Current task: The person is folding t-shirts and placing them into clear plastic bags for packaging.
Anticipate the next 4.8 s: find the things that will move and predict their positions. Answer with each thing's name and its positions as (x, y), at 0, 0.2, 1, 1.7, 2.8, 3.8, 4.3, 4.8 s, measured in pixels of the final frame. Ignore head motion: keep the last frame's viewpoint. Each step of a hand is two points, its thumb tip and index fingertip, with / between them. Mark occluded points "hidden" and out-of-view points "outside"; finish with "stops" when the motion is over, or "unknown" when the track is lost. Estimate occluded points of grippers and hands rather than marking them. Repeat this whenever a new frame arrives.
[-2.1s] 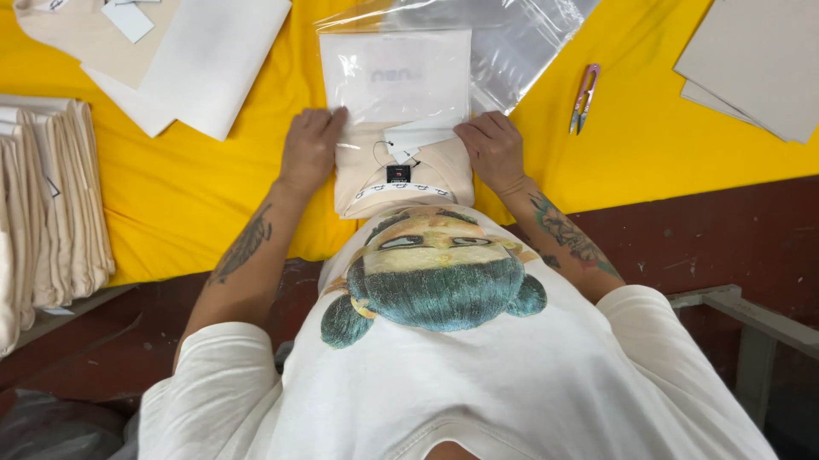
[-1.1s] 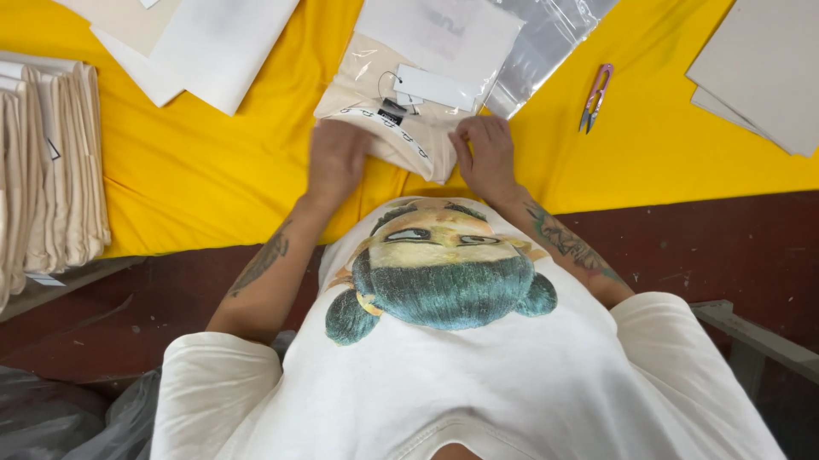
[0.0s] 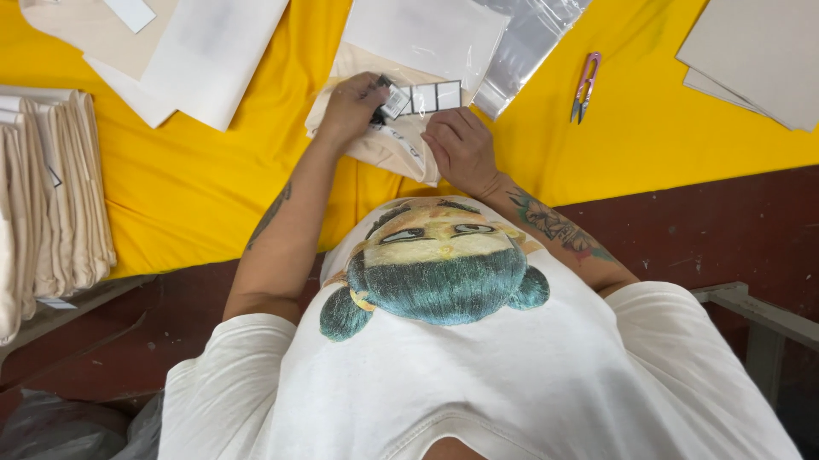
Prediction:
folded beige t-shirt with tags and white paper: (407, 79) (409, 82) (404, 80) (392, 84) (395, 69) (392, 80) (405, 68) (436, 52)
clear plastic bag: (412, 72) (413, 74) (408, 73) (396, 79) (399, 63) (393, 76) (407, 68) (434, 55)
left hand: (384, 93)/(387, 92) (373, 92)/(369, 94) (380, 106)/(393, 88) (358, 115)/(386, 99) (348, 101)/(354, 83) (339, 159)/(339, 142) (338, 125)/(330, 129) (392, 120)/(389, 121)
right hand: (424, 131)/(430, 131) (430, 129)/(432, 128) (447, 67)/(445, 36) (436, 58)/(427, 29) (409, 125)/(405, 80) (398, 155)/(398, 150) (396, 162)/(399, 155) (373, 150)/(381, 141)

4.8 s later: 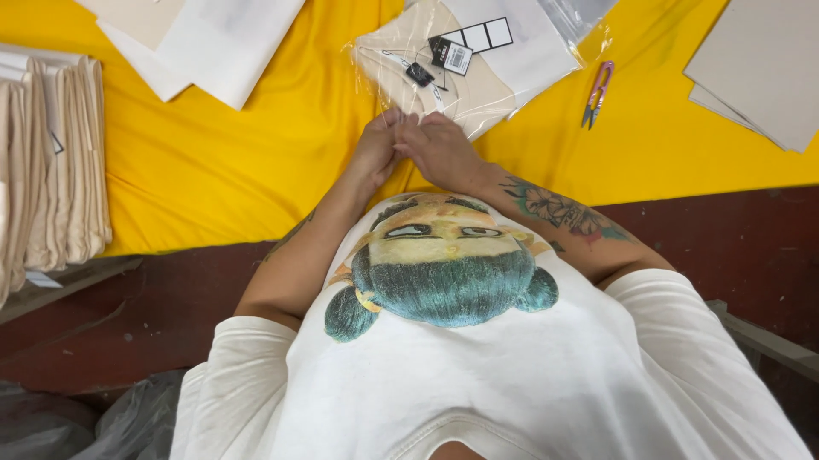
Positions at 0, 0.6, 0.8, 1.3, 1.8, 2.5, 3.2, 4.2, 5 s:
folded beige t-shirt with tags and white paper: (463, 54) (497, 43) (495, 34) (473, 58) (473, 61) (477, 56) (475, 57) (461, 62) (461, 61)
clear plastic bag: (461, 56) (478, 48) (473, 43) (458, 63) (456, 64) (466, 60) (458, 62) (445, 68) (442, 65)
left hand: (410, 118)/(408, 119) (449, 70)/(454, 45) (430, 39)/(430, 41) (411, 78)/(407, 77) (406, 56)/(409, 35) (428, 52)/(424, 43) (419, 75)/(432, 58) (400, 70)/(403, 71) (387, 55)/(375, 44)
right hand: (395, 145)/(402, 137) (386, 169)/(392, 170) (412, 126)/(414, 128) (479, 102)/(498, 58) (465, 116)/(496, 61) (474, 110)/(516, 57) (476, 107)/(511, 57) (411, 159)/(418, 99) (407, 173)/(407, 112)

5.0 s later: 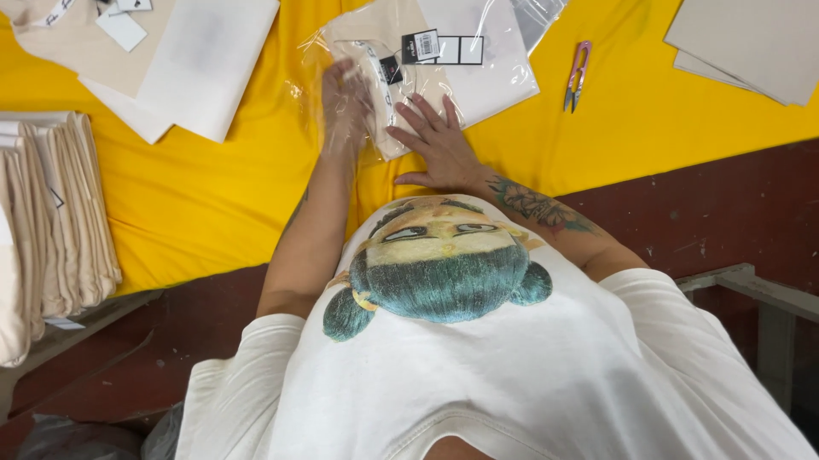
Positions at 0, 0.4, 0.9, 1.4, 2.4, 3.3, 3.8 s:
folded beige t-shirt with tags and white paper: (433, 68) (433, 65) (426, 63) (409, 81) hidden (379, 84) (381, 104)
clear plastic bag: (415, 74) (415, 71) (408, 68) (380, 92) hidden (388, 118) (387, 132)
left hand: (360, 71)/(348, 61) (344, 46)/(336, 40) (307, 39)/(308, 46) (235, 114)/(287, 105) unknown
right hand: (394, 185)/(385, 126) (397, 189)/(386, 135) (390, 195)/(391, 149) (364, 172)/(349, 109) (410, 54)/(374, 91) (396, 135)/(389, 82) (401, 161)/(391, 98)

